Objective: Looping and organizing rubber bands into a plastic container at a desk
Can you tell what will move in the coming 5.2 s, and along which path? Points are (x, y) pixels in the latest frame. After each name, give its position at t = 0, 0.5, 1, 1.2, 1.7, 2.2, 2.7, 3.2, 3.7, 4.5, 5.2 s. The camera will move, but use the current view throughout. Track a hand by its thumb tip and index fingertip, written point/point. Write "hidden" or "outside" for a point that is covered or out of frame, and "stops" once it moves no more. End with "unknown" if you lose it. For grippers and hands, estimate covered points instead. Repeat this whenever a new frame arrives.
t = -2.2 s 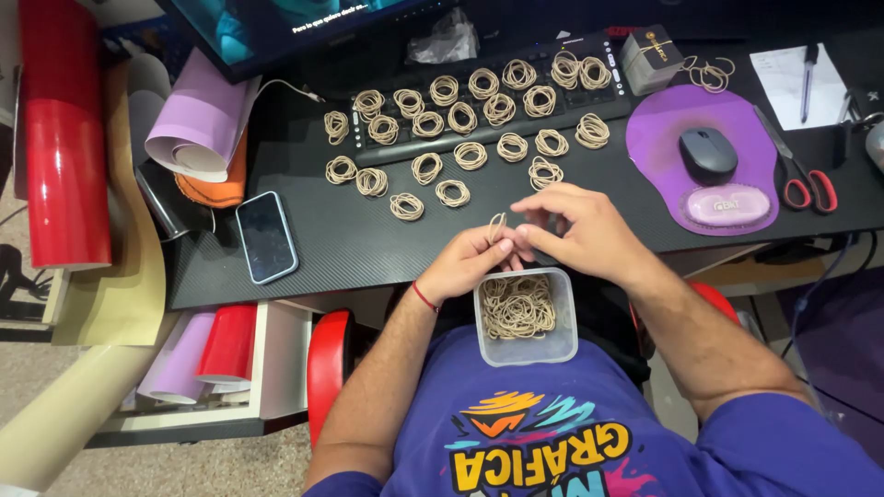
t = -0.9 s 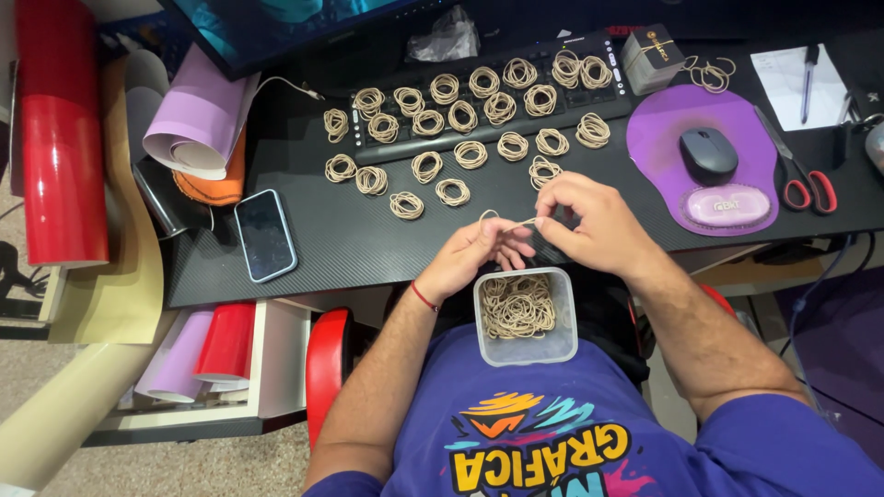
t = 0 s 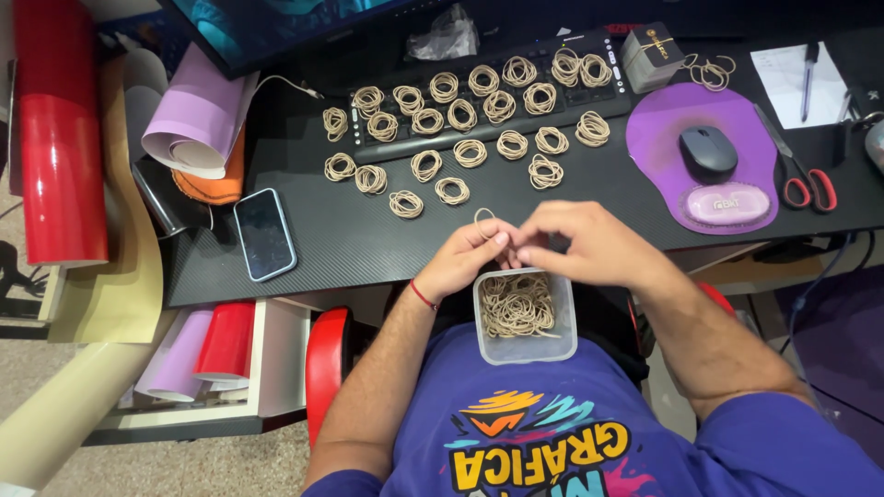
small bunch of tan rubber bands: (490, 222) (504, 224) (528, 256) hidden hidden hidden hidden hidden hidden hidden hidden
bundle of tan rubber bands: (452, 191) (452, 191) (452, 191) (452, 191) (451, 191) (474, 192) (511, 216) (502, 215) stops
left hand: (505, 234)/(523, 243) (518, 248)/(533, 258) (490, 224)/(499, 196) (494, 226)/(494, 201) (459, 211)/(452, 201) (478, 204)/(472, 206) (506, 215)/(520, 221) (492, 213)/(513, 212) (488, 211)/(511, 210) (495, 218)/(507, 224) (499, 219)/(508, 225)
right hand: (520, 254)/(520, 247) (512, 222)/(508, 224) (541, 265)/(543, 270) (536, 302)/(542, 306) (526, 292)/(534, 280) (523, 253)/(519, 243) (522, 213)/(519, 203) (525, 213)/(524, 209) (527, 279)/(517, 267) (535, 219)/(535, 218) (518, 220)/(511, 206)

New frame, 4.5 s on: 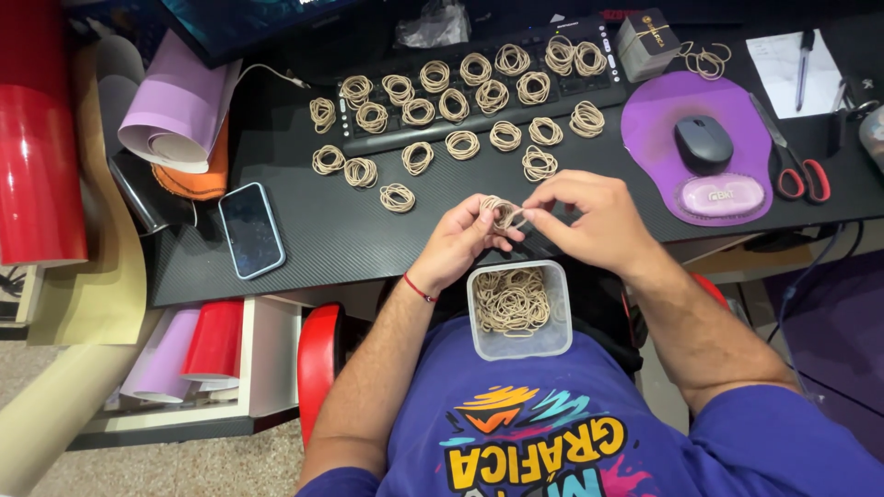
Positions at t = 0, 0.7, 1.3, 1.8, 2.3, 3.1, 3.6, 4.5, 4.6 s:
right hand: (531, 212)/(531, 211) (514, 213)/(506, 198) (525, 206)/(520, 203) (520, 286)/(513, 277) (506, 214)/(507, 212) (529, 288)/(530, 289) (511, 211)/(505, 204) (519, 290)/(518, 279) (513, 248)/(508, 236)

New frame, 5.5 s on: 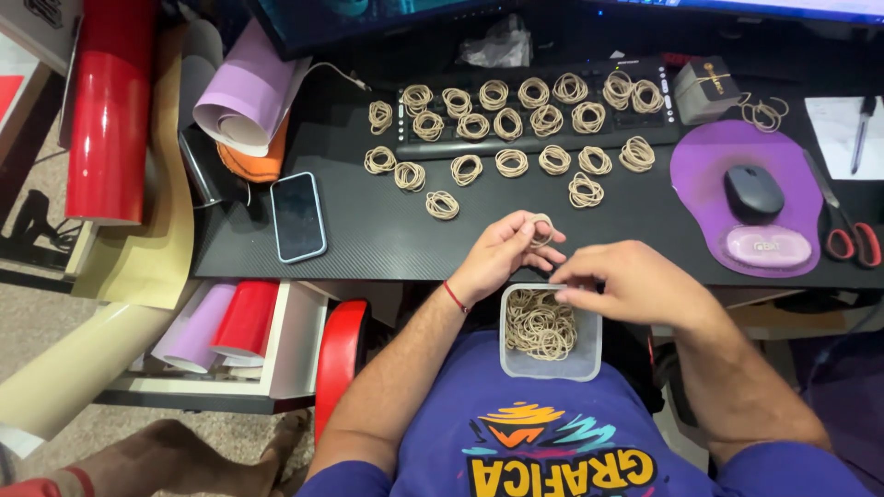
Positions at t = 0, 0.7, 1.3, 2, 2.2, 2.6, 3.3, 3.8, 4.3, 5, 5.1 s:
bundle of tan rubber bands: (537, 229) (549, 234) (549, 240) (556, 235) (554, 238) (533, 230) (533, 228) (532, 230) (531, 226) (545, 228) (543, 227)
right hand: (560, 300)/(555, 287) (558, 233)/(556, 227) (561, 232)/(563, 229) (572, 227)/(573, 221) (567, 228)/(569, 222) (580, 257)/(580, 248) (552, 295)/(559, 292) (566, 280)/(558, 287) (577, 283)/(576, 283) (566, 233)/(567, 229) (572, 243)/(574, 241)

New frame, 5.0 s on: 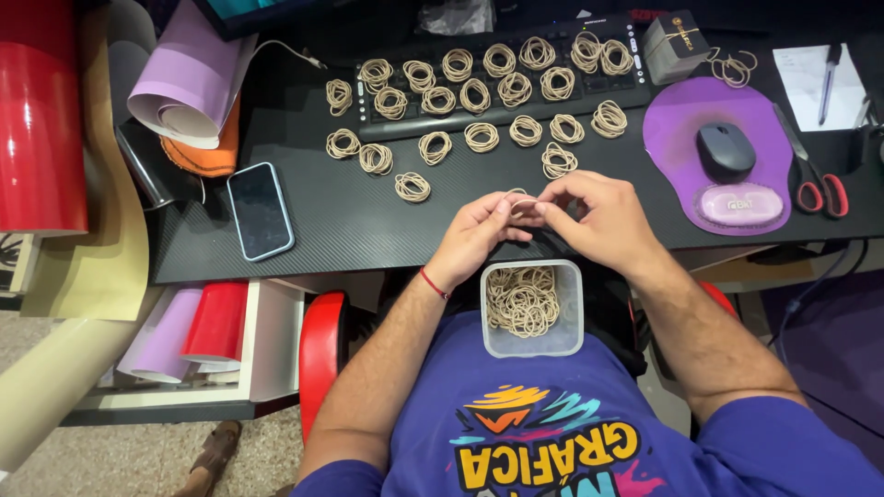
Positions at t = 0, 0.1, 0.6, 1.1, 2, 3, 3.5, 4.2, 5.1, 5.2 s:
bundle of tan rubber bands: (412, 186) (412, 186) (412, 186) (412, 186) (414, 186) (512, 201) stops
left hand: (507, 202)/(534, 199) (505, 200)/(533, 197) (511, 211)/(529, 203) (522, 223)/(534, 217) (435, 212)/(424, 190) (501, 198)/(509, 207) (504, 199)/(515, 209) (497, 195)/(508, 203) (506, 208)/(513, 217) (505, 206)/(513, 216)
right hand: (541, 205)/(541, 201) (547, 216)/(549, 214) (542, 260)/(536, 246) (547, 215)/(548, 212) (542, 284)/(534, 273) (529, 213)/(527, 195) (524, 210)/(520, 207) (534, 270)/(532, 260) (529, 227)/(535, 228) (540, 238)/(548, 240)

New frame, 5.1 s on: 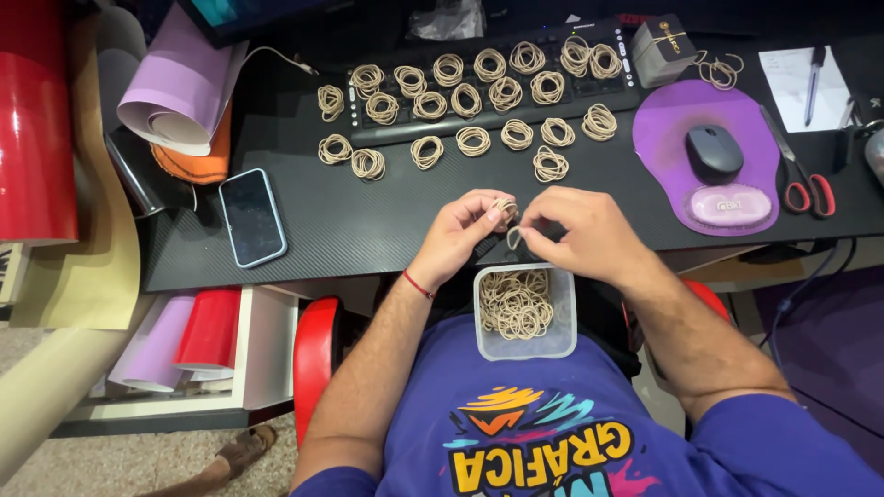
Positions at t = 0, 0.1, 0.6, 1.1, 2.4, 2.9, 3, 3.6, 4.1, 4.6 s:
right hand: (521, 229)/(527, 229) (533, 240)/(540, 241) (526, 240)/(524, 227) (517, 215)/(519, 214) (514, 218)/(510, 198) (522, 216)/(522, 218) (530, 219)/(531, 220) (550, 307)/(548, 301) (521, 223)/(512, 209) (539, 212)/(536, 211)

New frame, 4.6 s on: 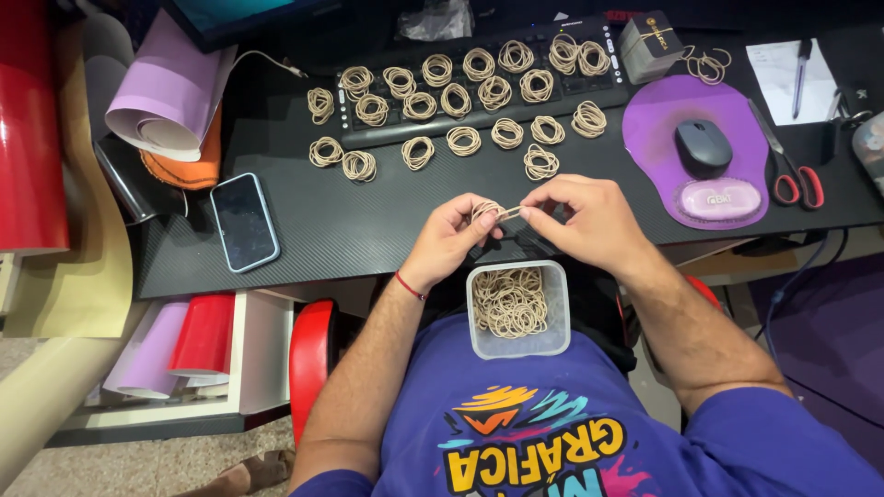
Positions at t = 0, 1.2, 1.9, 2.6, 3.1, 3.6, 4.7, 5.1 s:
bundle of tan rubber bands: (489, 213) (489, 213) (485, 209) (488, 209) (488, 212) (493, 217) (505, 224) (529, 276)
left hand: (493, 215)/(499, 216) (480, 203)/(495, 210) (472, 198)/(495, 206) (478, 202)/(495, 208) (492, 215)/(501, 211) (487, 209)/(503, 212) stops
right hand: (530, 210)/(527, 209) (512, 227)/(513, 231) (517, 270)/(511, 259) (518, 238)/(519, 235) (507, 225)/(506, 214) (517, 228)/(519, 226) (520, 230)/(522, 230) (541, 277)/(547, 277)

